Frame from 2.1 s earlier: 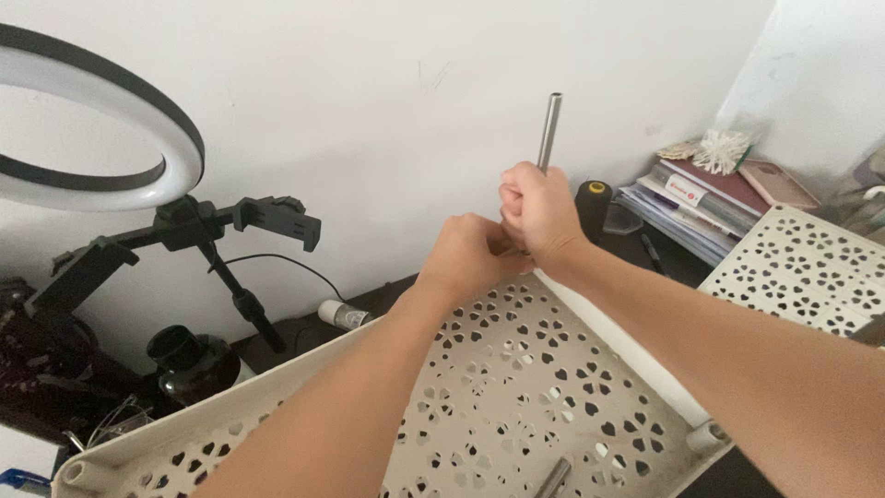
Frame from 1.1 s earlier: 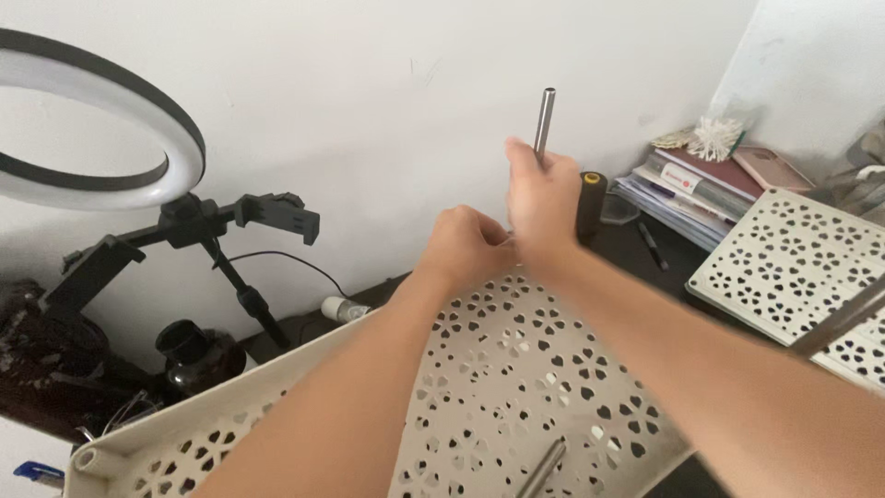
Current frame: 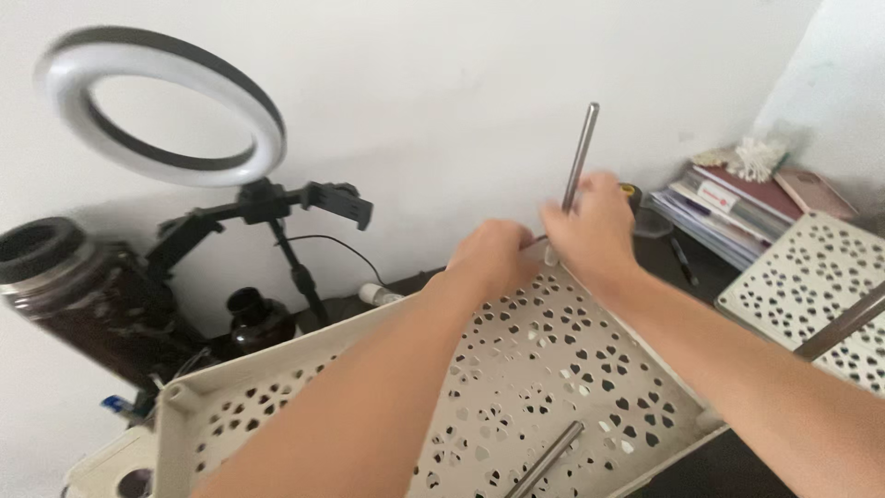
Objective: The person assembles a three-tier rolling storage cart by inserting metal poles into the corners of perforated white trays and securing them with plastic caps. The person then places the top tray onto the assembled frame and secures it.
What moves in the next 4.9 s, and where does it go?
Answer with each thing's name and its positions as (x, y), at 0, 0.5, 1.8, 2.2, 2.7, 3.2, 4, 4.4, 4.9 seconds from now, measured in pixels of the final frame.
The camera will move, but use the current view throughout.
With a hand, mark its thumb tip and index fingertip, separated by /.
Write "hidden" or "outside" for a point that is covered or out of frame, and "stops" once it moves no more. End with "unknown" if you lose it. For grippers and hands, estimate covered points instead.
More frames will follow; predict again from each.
metal pole: (575, 173) (590, 213) (590, 213) (590, 213) hidden hidden hidden hidden hidden
metal pole: (545, 461) (545, 461) (409, 491) (324, 362) (196, 261) (148, 266) (156, 268) (103, 290) (107, 301)
left hand: (532, 268)/(531, 256) (432, 354)/(437, 335) outside/(358, 477) (146, 386)/(174, 384) (170, 386)/(155, 312) (198, 378)/(188, 382) (179, 380)/(184, 372) (190, 367)/(181, 359) (194, 370)/(183, 370)
right hand: (550, 200)/(577, 187) (449, 385)/(439, 335) outside (296, 413)/(321, 378) (131, 276)/(150, 335) (76, 290)/(110, 336) (105, 303)/(153, 327) (38, 288)/(53, 316) (13, 277)/(72, 321)

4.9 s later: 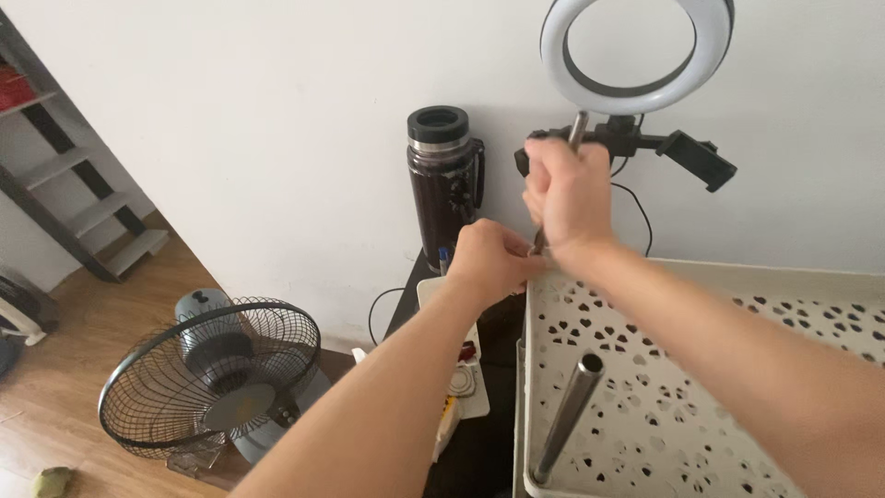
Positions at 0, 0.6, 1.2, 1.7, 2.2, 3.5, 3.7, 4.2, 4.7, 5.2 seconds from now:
metal pole: (561, 180) (559, 177) (551, 167) (567, 182) (564, 177) (555, 179) (554, 181) (547, 177) (573, 142) (555, 244)
left hand: (541, 264)/(523, 262) (541, 270)/(522, 259) (535, 272)/(528, 264) (521, 265)/(523, 248) (534, 271)/(522, 270) (540, 266)/(516, 260) (538, 270)/(517, 264) (531, 269)/(520, 260) (529, 263)/(526, 252) (514, 228)/(502, 195)
right hand: (528, 140)/(550, 185) (536, 151)/(544, 205) (517, 171)/(566, 197) (538, 175)/(531, 222) (522, 192)/(562, 224) (544, 131)/(557, 172) (541, 127)/(546, 170) (526, 129)/(566, 169) (542, 158)/(539, 195) (573, 242)/(559, 236)

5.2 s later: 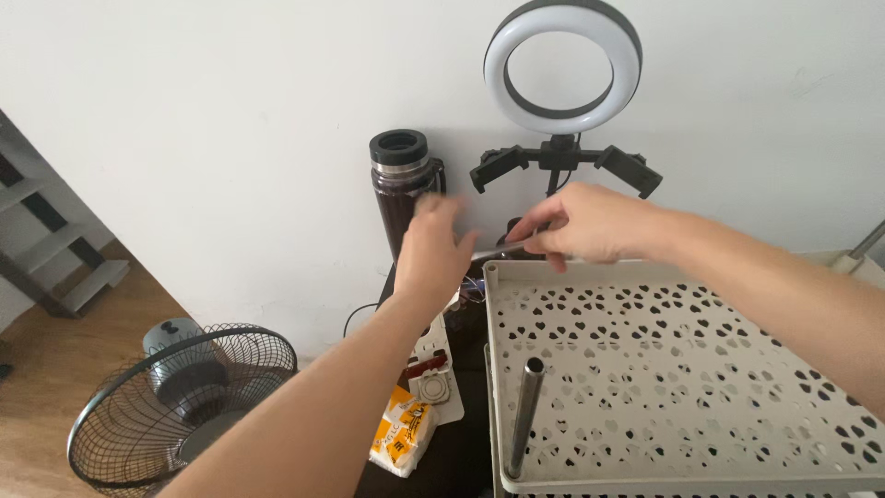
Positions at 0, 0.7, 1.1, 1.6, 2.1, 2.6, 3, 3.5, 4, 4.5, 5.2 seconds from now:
metal pole: (514, 246) (530, 190) (536, 204) (539, 195) (512, 192) (494, 191) (490, 194) (492, 194) (490, 202) (495, 194) (488, 199)
left hand: (477, 234)/(464, 204) (508, 259)/(496, 259) (499, 262)/(500, 250) (495, 275)/(492, 253) (492, 270)/(485, 249) (493, 270)/(488, 257) (490, 274)/(486, 258) (488, 269)/(479, 265) (492, 279)/(486, 260) (489, 277)/(486, 264) (494, 283)/(490, 266)
right hand: (529, 243)/(517, 238) (499, 195)/(497, 227) (516, 182)/(540, 224) (516, 172)/(539, 217) (489, 177)/(521, 211) (472, 191)/(492, 223) (474, 184)/(480, 219) (475, 158)/(487, 206) (468, 173)/(506, 205) (473, 177)/(487, 216) (458, 213)/(472, 228)

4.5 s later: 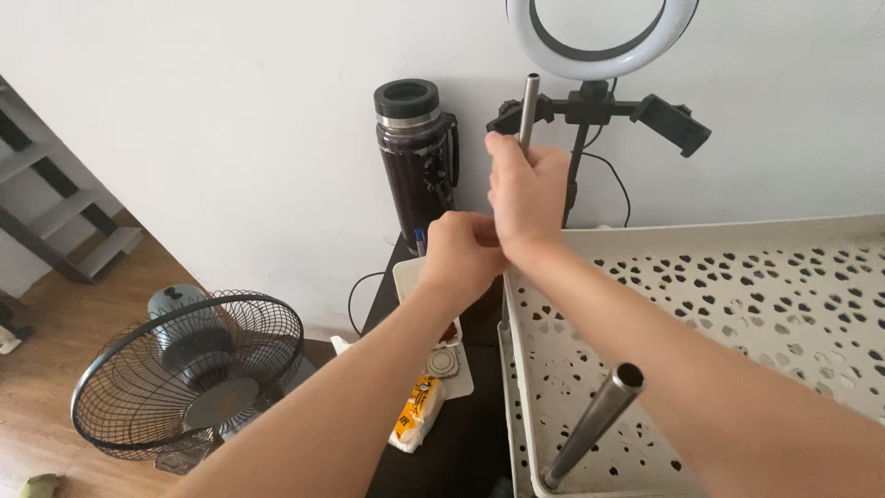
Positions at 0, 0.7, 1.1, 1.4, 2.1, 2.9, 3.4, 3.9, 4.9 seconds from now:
metal pole: (523, 152) (511, 162) (501, 210) stops
left hand: (511, 253)/(507, 239) (517, 261)/(512, 242) (525, 123)/(498, 44) unknown
right hand: (493, 134)/(510, 181) (476, 178)/(492, 197) (609, 110)/(631, 13) unknown

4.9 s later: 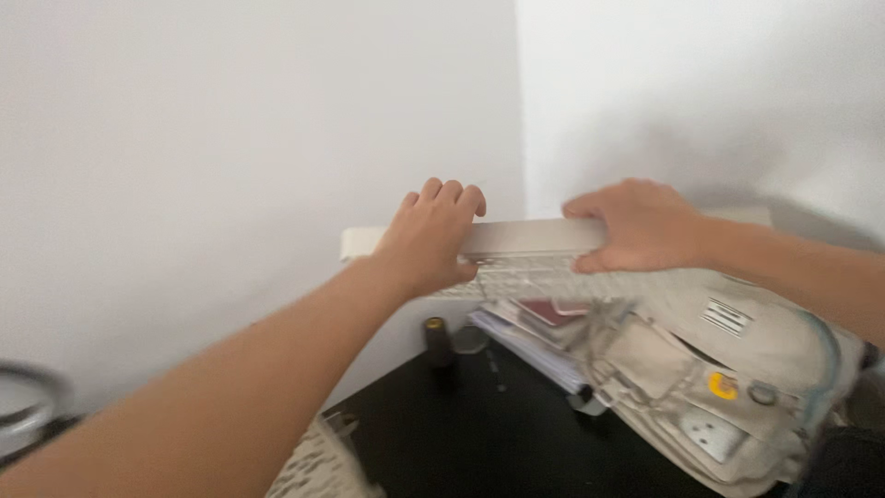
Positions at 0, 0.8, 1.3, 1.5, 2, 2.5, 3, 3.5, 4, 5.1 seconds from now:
perforated white tray: (542, 260) outside outside outside outside outside outside outside outside outside
left hand: (467, 270)/(478, 214) outside outside outside outside outside outside outside outside outside
right hand: (577, 270)/(566, 216) outside outside outside outside outside/(6, 491) outside outside outside (318, 387)/(342, 331)

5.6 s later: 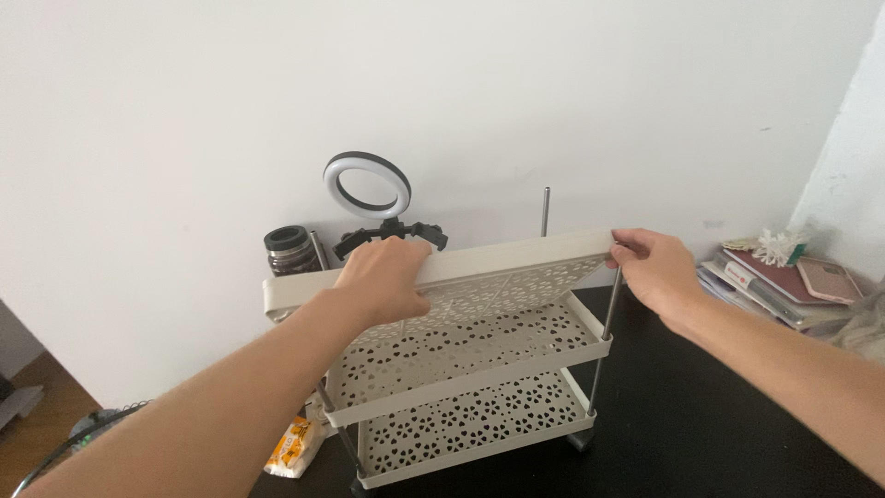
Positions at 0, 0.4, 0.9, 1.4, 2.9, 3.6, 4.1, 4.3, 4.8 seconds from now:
perforated white tray: (449, 284) (440, 289) (418, 277) (434, 263) (422, 259) (438, 264) (437, 260) stops
left hand: (419, 303)/(422, 263) (553, 274)/(526, 252) (579, 260)/(569, 243) (588, 260)/(589, 232) (583, 264)/(586, 244) (622, 252)/(613, 233) (621, 254)/(605, 239) (622, 255)/(613, 231) (619, 243)/(606, 241)
right hand: (616, 245)/(612, 235) (616, 248)/(610, 244) (595, 260)/(590, 278) (598, 251)/(588, 274) (597, 262)/(582, 270) (601, 257)/(592, 285) (596, 247)/(602, 287) (594, 251)/(605, 288) (608, 251)/(597, 262)

